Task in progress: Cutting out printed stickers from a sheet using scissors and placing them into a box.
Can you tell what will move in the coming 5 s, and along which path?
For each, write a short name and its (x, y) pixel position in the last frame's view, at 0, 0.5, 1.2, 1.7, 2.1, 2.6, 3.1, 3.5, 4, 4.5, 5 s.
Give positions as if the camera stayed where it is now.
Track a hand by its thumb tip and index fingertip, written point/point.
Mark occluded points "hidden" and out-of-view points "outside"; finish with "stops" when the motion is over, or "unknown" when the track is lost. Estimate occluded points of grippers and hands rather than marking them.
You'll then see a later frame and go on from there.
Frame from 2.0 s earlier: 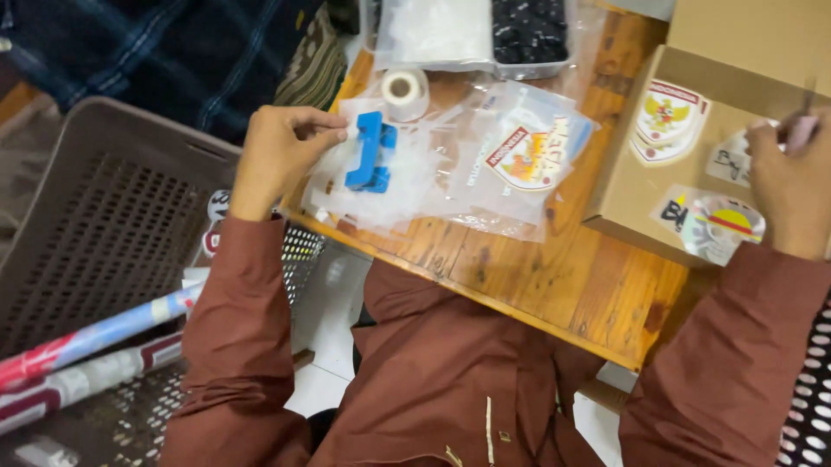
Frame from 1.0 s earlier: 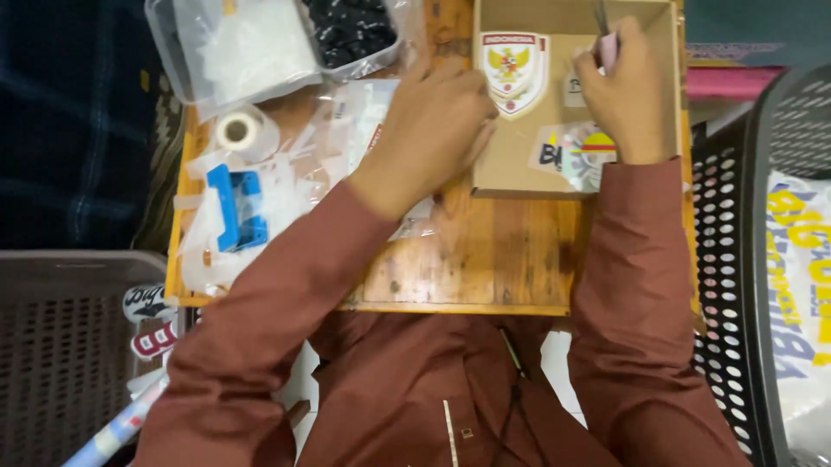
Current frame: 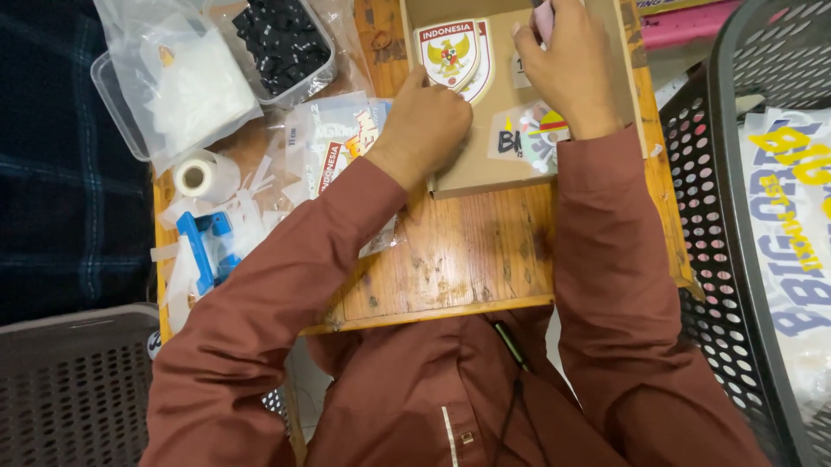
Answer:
pink-handled thread snips: (543, 17) (542, 23) (545, 13) outside (565, 1) (552, 9) (545, 15) stops
MEGA lettering sticker: (360, 160) (360, 160) (360, 160) (360, 160) (360, 160) (349, 155) (317, 172) (278, 193) (195, 238) (221, 225) (167, 262)
Indonesia shield sticker: (338, 163) (338, 163) (338, 163) (338, 163) (338, 163) hidden hidden hidden (317, 214) (339, 202) (338, 205)
left hand: (449, 120)/(446, 130) (459, 126)/(454, 131) (380, 99)/(359, 105) (164, 271)/(161, 267) (180, 277)/(188, 290) (386, 187)/(353, 158) (353, 176)/(350, 195) (304, 158)/(316, 148) (349, 216)/(340, 188) (347, 210)/(344, 182) (385, 197)/(377, 210)
right hand: (524, 29)/(545, 26) (528, 29)/(554, 31) (528, 28)/(550, 26) (537, 17)/(562, 17) (542, 16)/(561, 12) (530, 22)/(552, 17) (523, 26)/(550, 33) stops

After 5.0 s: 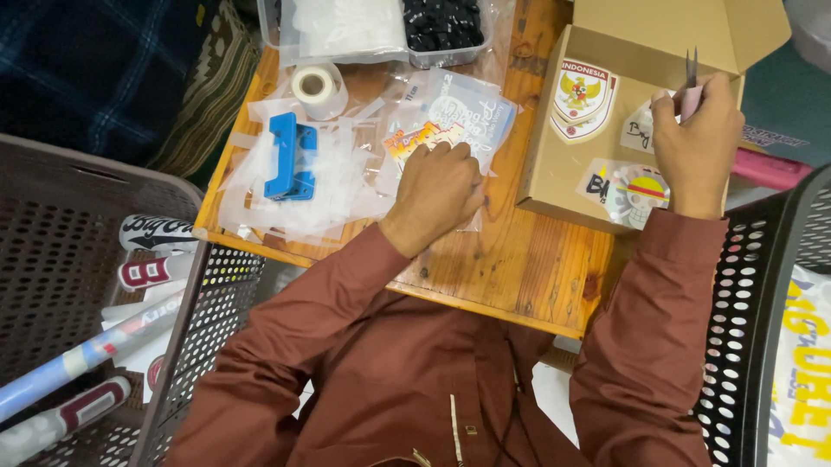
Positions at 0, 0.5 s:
left hand: (476, 183)/(462, 191) (539, 51)/(530, 61)

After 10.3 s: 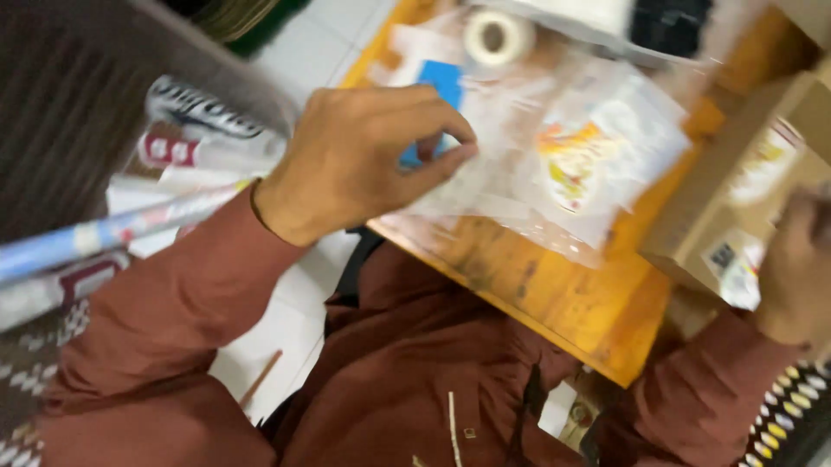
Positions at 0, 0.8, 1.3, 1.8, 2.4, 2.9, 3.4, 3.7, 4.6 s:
pink-handled thread snips: hidden outside outside outside outside outside outside outside (830, 225)
MEGA lettering sticker: (580, 140) (617, 149) (644, 139) (829, 192) (820, 178) (813, 183) (817, 179) (824, 181) (806, 178)
left hand: (473, 145)/(464, 150) (581, 181)/(590, 128) (622, 141)/(625, 125) outside/(806, 185) (763, 166)/(749, 158) (774, 180)/(758, 168) (772, 168)/(751, 171) (773, 167)/(746, 176) (762, 159)/(750, 164)

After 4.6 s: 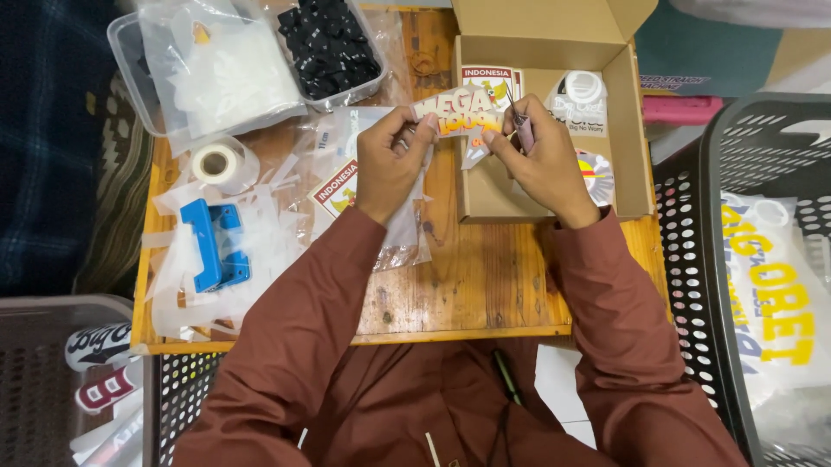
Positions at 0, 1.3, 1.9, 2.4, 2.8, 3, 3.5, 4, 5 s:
MEGA lettering sticker: (464, 112) (452, 112) (454, 117) (454, 129) stops
left hand: (430, 119)/(434, 125) (440, 123)/(434, 121) (441, 125)/(443, 115) (446, 133)/(448, 135) (447, 133)/(440, 147) (448, 133)/(439, 149) (447, 132)/(444, 145) (446, 131)/(434, 152) (449, 134)/(437, 154)

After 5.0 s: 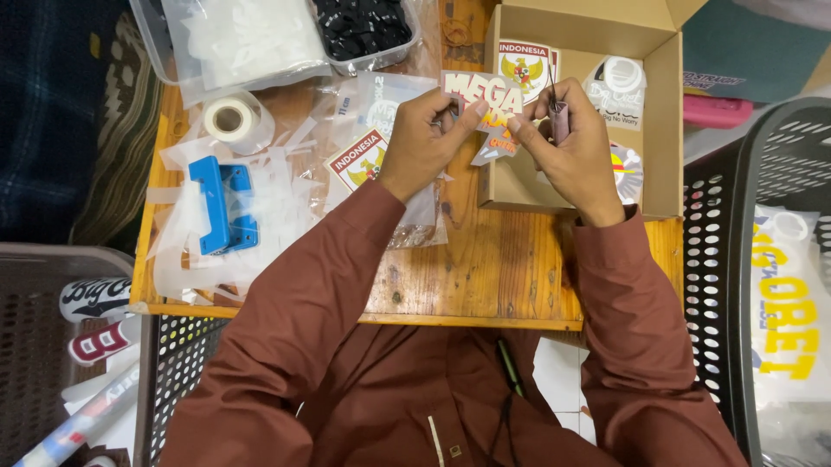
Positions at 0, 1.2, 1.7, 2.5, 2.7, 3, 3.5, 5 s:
left hand: (483, 109)/(467, 129) (483, 107)/(468, 141) (483, 112)/(474, 121) (479, 99)/(479, 112) (476, 97)/(480, 111) (474, 94)/(480, 101) (484, 110)/(487, 108) (482, 107)/(482, 117)
right hand: (513, 118)/(542, 117) (514, 124)/(522, 120) (520, 117)/(529, 115) (522, 114)/(529, 117) (524, 112)/(531, 115) (529, 106)/(539, 109) (532, 105)/(539, 116) (532, 105)/(543, 120)

